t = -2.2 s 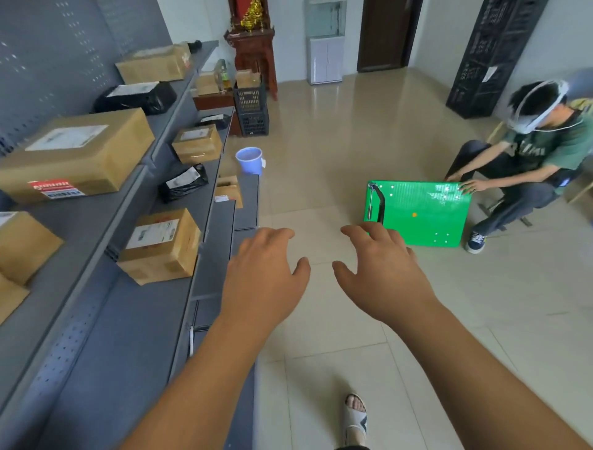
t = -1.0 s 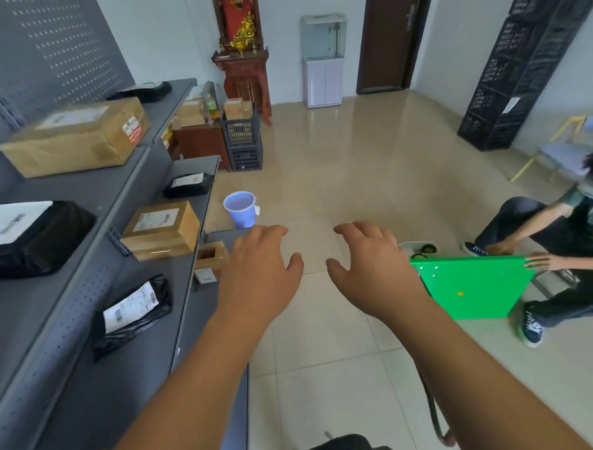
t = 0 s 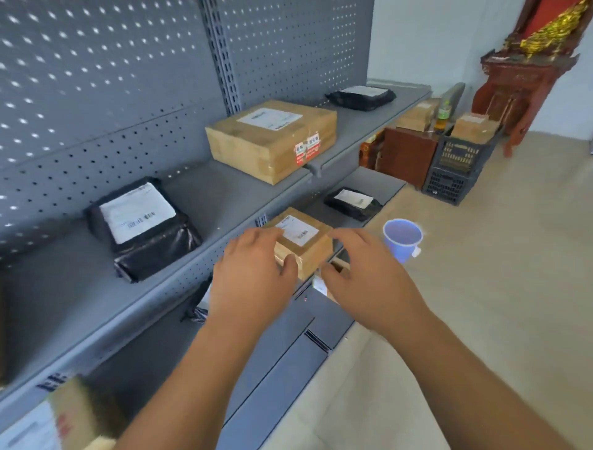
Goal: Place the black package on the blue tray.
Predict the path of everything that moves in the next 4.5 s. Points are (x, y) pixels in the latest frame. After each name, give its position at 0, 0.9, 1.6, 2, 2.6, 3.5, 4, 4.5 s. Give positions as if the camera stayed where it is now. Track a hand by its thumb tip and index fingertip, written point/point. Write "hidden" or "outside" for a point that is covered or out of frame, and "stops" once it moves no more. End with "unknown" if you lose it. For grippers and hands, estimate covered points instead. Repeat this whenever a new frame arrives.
black package with white label: (144, 227) (146, 227) (147, 226) (129, 206) outside hidden hidden hidden
left hand: (291, 254)/(281, 229) (121, 226)/(100, 211) (126, 231)/(138, 229) (114, 216)/(118, 204) outside unknown
right hand: (325, 261)/(327, 232) (164, 210)/(173, 198) (168, 214)/(168, 220) (163, 192)/(148, 186) outside unknown

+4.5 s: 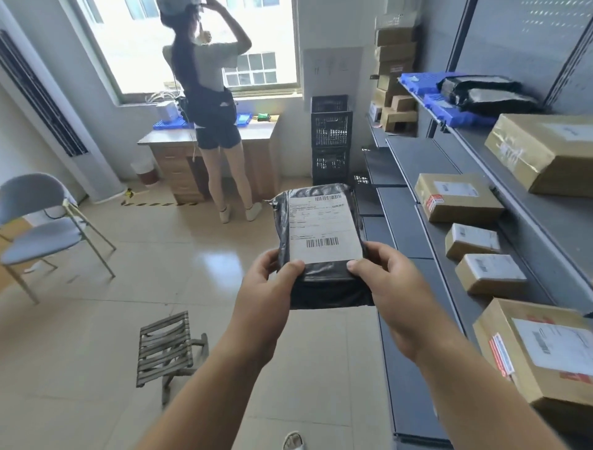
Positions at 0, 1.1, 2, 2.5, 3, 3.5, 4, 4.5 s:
black package with white label: (322, 245) (333, 103) (376, 73) (437, 53) (471, 53) (467, 60) stops
left hand: (300, 262)/(300, 250) (322, 105)/(322, 104) (365, 77)/(368, 73) (423, 57)/(428, 53) (457, 52)/(463, 52) (463, 51)/(468, 52) (463, 46)/(473, 41) (459, 44)/(474, 41)
right hand: (349, 262)/(347, 245) (346, 107)/(344, 102) (380, 75)/(382, 71) (435, 57)/(439, 52) (465, 56)/(470, 51) (461, 53)/(465, 54) (462, 52)/(488, 48) (463, 60)/(485, 54)

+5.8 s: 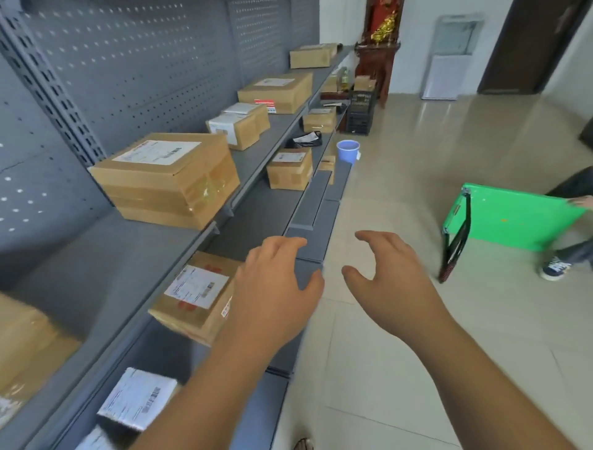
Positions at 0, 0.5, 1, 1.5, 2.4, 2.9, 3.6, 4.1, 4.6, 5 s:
left hand: (318, 269)/(305, 238) (373, 183)/(368, 170) (419, 141)/(413, 131) (404, 113)/(400, 106) (405, 84)/(401, 80) (381, 81)/(377, 80) (340, 95)/(335, 96) (332, 111)/(324, 114) (317, 129)/(312, 136) (313, 137)/(308, 140)
right hand: (346, 265)/(356, 230) (391, 187)/(403, 170) (439, 141)/(442, 129) (416, 118)/(418, 111) (414, 85)/(415, 81) (389, 80)/(388, 78) (346, 92)/(342, 92) (330, 106)/(325, 108) (313, 123)/(310, 126) (313, 133)/(311, 134)

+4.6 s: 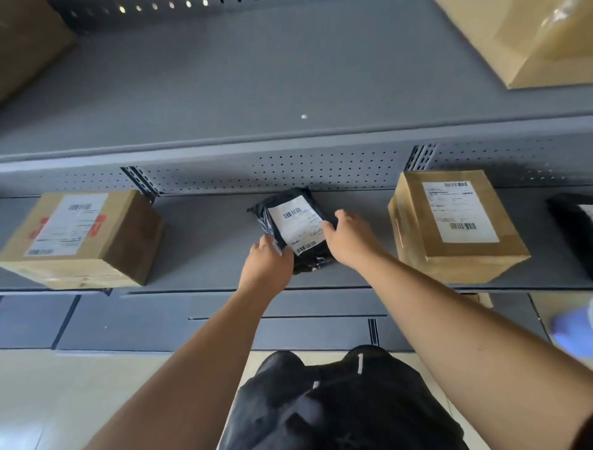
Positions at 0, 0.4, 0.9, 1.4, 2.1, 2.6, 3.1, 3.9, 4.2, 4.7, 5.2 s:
small black package with white label: (296, 228) (298, 226) (293, 239) (279, 257) (143, 342) outside outside outside outside outside outside
left hand: (287, 244)/(274, 240) (292, 242)/(283, 234) (278, 250)/(269, 235) (254, 269)/(256, 256) (74, 420)/(67, 402) outside unknown
right hand: (326, 220)/(338, 218) (325, 237)/(324, 232) (319, 235)/(324, 224) (304, 249)/(304, 247) (163, 334)/(152, 327) outside outside unknown

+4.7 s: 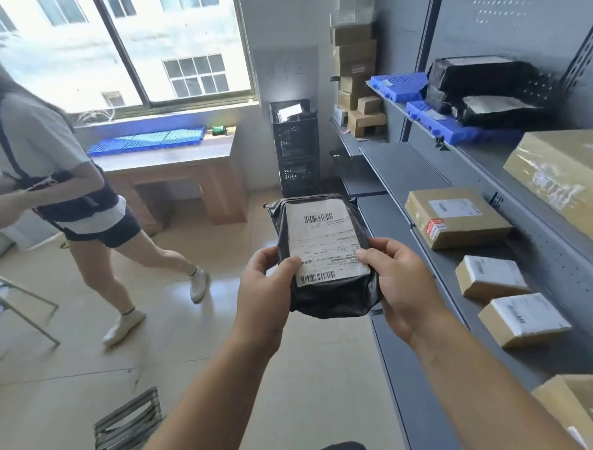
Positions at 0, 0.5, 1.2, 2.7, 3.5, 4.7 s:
small black package with white label: (323, 253) (317, 192) (325, 148) (479, 97) (532, 135) (519, 150)
left hand: (292, 259)/(293, 251) (295, 172)/(294, 167) (303, 115)/(303, 111) (422, 46)/(425, 43) (462, 64)/(472, 58) (465, 69)/(484, 51)
right hand: (360, 252)/(360, 243) (341, 166)/(338, 160) (334, 114)/(332, 111) (440, 46)/(442, 42) (496, 72)/(498, 65) (489, 74)/(515, 71)

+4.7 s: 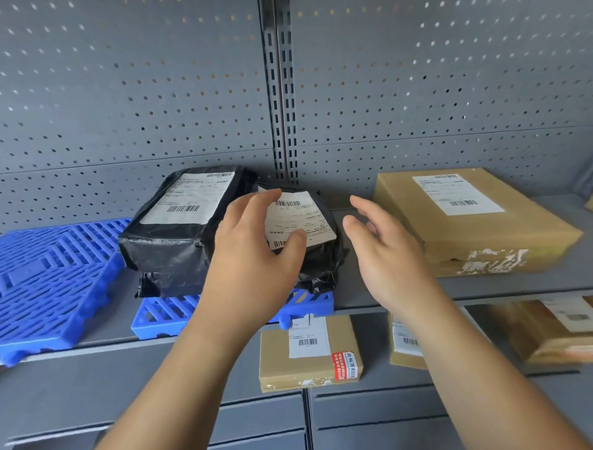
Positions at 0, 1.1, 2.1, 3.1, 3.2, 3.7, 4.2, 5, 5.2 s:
left hand: (298, 229)/(279, 187) outside outside unknown
right hand: (350, 214)/(351, 190) outside unknown

